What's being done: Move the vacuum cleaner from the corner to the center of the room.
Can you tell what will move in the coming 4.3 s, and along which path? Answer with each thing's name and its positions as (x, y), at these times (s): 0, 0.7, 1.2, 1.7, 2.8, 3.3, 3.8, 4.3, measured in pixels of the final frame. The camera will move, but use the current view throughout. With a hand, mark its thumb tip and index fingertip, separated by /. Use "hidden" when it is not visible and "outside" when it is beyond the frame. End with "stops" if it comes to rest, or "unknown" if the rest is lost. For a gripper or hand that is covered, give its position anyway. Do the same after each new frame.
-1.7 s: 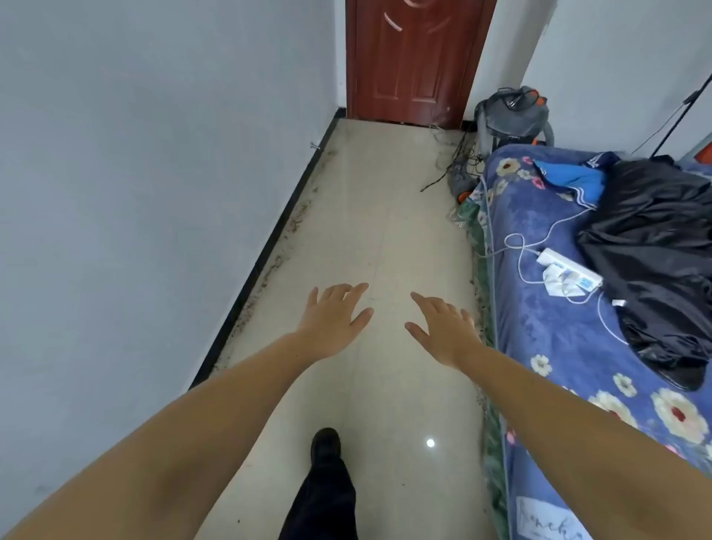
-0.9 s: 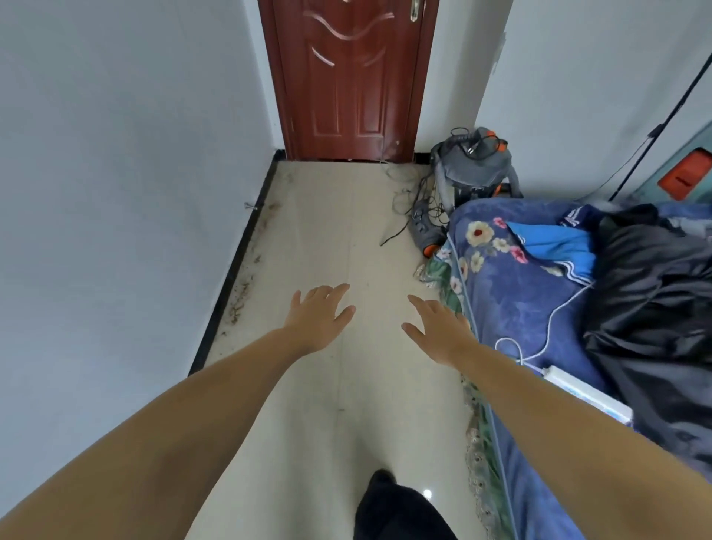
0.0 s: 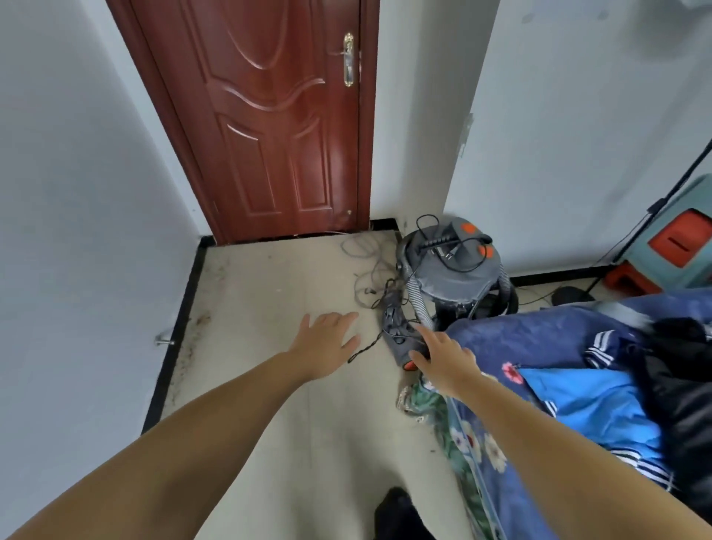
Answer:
grey canister vacuum cleaner: (447, 273) (447, 273) (447, 273) (452, 272) (384, 287) (356, 308) (336, 360) (329, 420)
ribbed hose with black and orange nozzle: (416, 298) (416, 298) (416, 298) (416, 298) (343, 326) (329, 364) (311, 434) (314, 527)
left hand: (357, 334)/(355, 311) (407, 218)/(407, 212) (417, 223)/(415, 225) (437, 244)/(419, 237) (358, 270)/(339, 261) (327, 304)/(300, 301) (302, 366)/(271, 364) (290, 447)/(252, 450)
right hand: (411, 349)/(416, 324) (434, 239)/(442, 233) (446, 237)/(460, 252) (444, 241)/(450, 250) (369, 262)/(379, 267) (340, 291)/(352, 294) (313, 351)/(329, 352) (304, 433)/(321, 428)

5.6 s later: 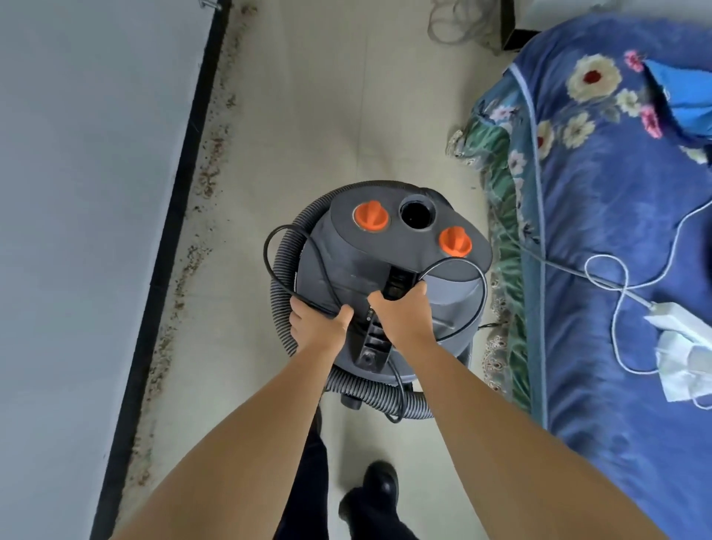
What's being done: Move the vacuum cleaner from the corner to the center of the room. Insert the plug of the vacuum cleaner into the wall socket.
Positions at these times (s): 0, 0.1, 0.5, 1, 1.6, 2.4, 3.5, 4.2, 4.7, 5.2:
grey canister vacuum cleaner: (389, 278) (391, 295) (389, 351) (390, 374) stops
black power plug with cord: hidden hidden hidden (412, 473) outside hidden hidden outside outside outside
ribbed hose with black and orange nozzle: (365, 392) (370, 412) (380, 481) (392, 502) stops
left hand: (345, 306)/(290, 299) (346, 324)/(288, 318) (347, 392)/(288, 388) (324, 421)/(324, 398) (387, 511)/(403, 505) outside unknown
right hand: (373, 296)/(397, 293) (374, 316)/(398, 312) (375, 381)/(402, 376) (398, 473)/(407, 443) outside outside unknown

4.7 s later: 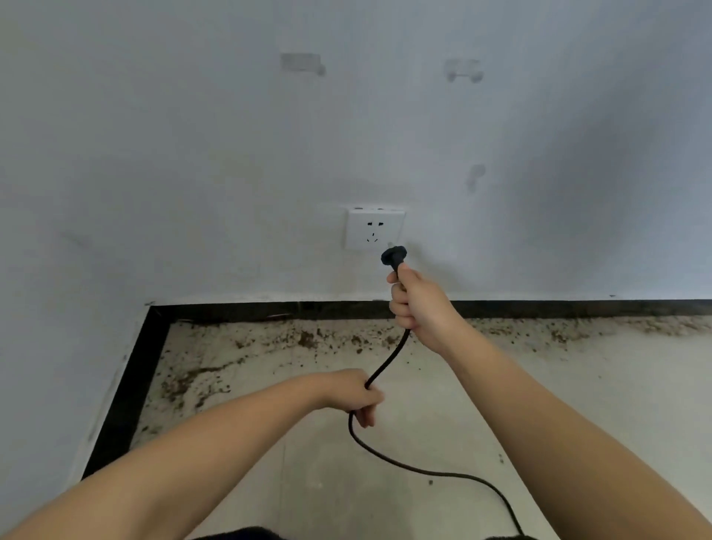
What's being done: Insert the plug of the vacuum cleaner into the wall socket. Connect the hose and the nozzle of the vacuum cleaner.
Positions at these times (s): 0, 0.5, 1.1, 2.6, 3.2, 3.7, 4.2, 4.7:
black power plug with cord: (394, 257) (377, 241) (378, 238) (380, 212) (380, 212) (380, 212) hidden hidden
left hand: (377, 397)/(370, 422) (327, 250)/(335, 219) (336, 249)/(342, 195) (325, 243)/(346, 190) outside unknown
right hand: (399, 266)/(389, 283) (381, 250)/(369, 264) (376, 246)/(371, 255) (399, 221)/(400, 236) outside unknown

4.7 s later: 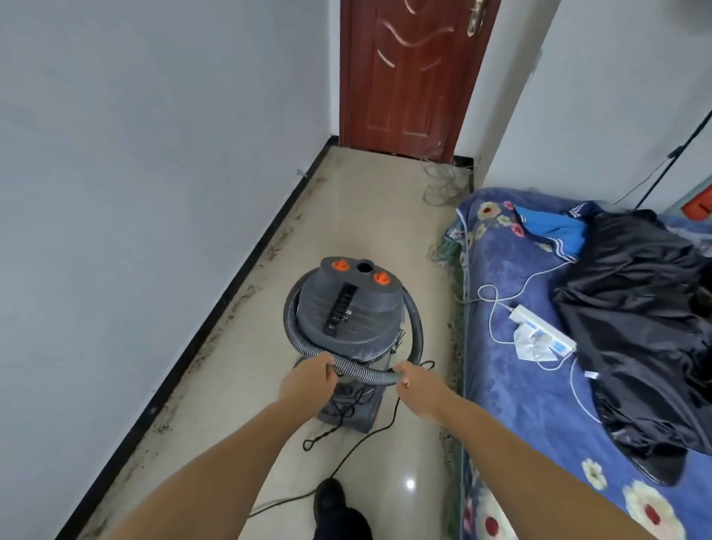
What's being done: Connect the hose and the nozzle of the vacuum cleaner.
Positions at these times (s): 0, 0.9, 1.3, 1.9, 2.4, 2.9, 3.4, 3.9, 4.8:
grey canister vacuum cleaner: (349, 325) (349, 325) (349, 325) (349, 325) (349, 325) (349, 325) (349, 325) (349, 325) (355, 307)
ribbed hose with black and orange nozzle: (347, 367) (347, 367) (374, 291) (368, 302) (376, 261) (373, 207) (361, 171) (336, 167) (317, 316)
left hand: (326, 365)/(331, 365) (365, 249)/(365, 250) (369, 246)/(369, 249) (359, 271)/(357, 267) (351, 237)/(351, 227) (331, 231)/(324, 216) (330, 255)/(320, 245) (372, 230)/(373, 222) (329, 248)/(332, 255)
right hand: (400, 378)/(393, 368) (392, 267)/(388, 267) (374, 284)/(366, 276) (375, 279)/(367, 276) (374, 278)/(366, 272) (364, 184)/(358, 193) (347, 142)/(346, 152) (349, 172)/(351, 174) (366, 278)/(355, 277)

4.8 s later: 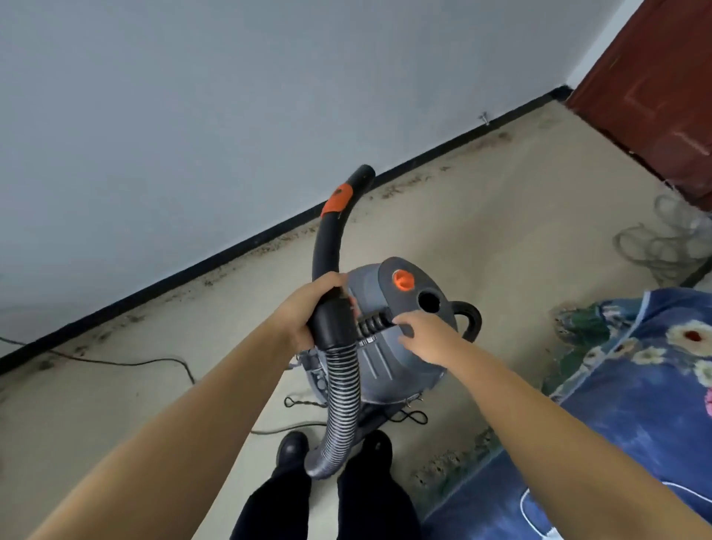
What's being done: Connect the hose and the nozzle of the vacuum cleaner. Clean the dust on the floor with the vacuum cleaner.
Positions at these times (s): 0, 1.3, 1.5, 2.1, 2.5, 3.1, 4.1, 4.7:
grey canister vacuum cleaner: (387, 334) (338, 296) (349, 294) (349, 294) (349, 294) (349, 294) (349, 294) hidden
ribbed hose with black and orange nozzle: (334, 317) (247, 393) (266, 383) (289, 378) (282, 379) (234, 324) outside outside
left hand: (354, 285)/(348, 299) (266, 365)/(264, 377) (281, 352)/(281, 366) (299, 346)/(300, 357) (294, 344)/(293, 355) (284, 356)/(251, 336) outside outside
right hand: (400, 333)/(394, 318) (300, 276)/(296, 256) (367, 276)/(361, 276) (355, 301)/(367, 298) (338, 290)/(350, 295) (192, 243)/(209, 241) outside outside

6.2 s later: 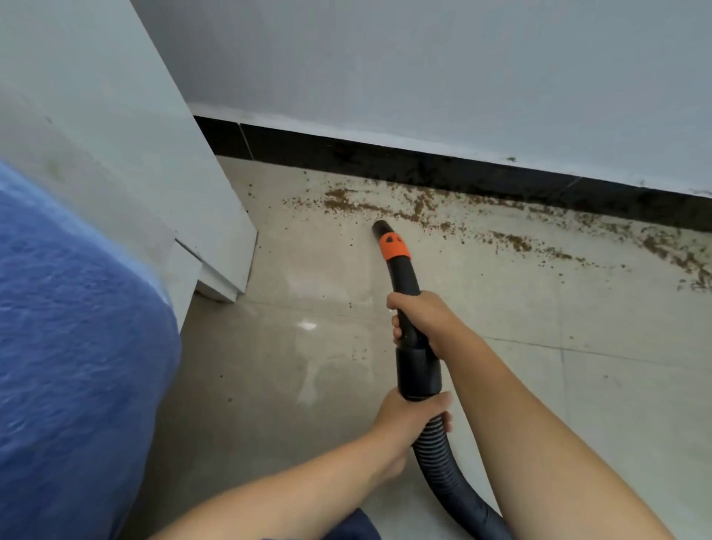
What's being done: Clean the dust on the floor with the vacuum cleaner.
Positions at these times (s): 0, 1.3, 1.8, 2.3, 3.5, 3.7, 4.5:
ribbed hose with black and orange nozzle: (416, 356) (411, 328) (378, 302) (404, 284) (377, 291) (371, 283) (329, 261)
left hand: (451, 399)/(445, 404) (440, 366)/(434, 368) (418, 327)/(414, 331) (430, 317)/(423, 319) (425, 316)/(424, 320) (412, 305)/(408, 309) (374, 274)/(368, 277)
right hand: (386, 309)/(391, 308) (382, 280)/(388, 282) (339, 263)/(346, 262) (383, 241)/(388, 241) (327, 266)/(336, 263) (325, 250)/(333, 249) (280, 235)/(287, 232)

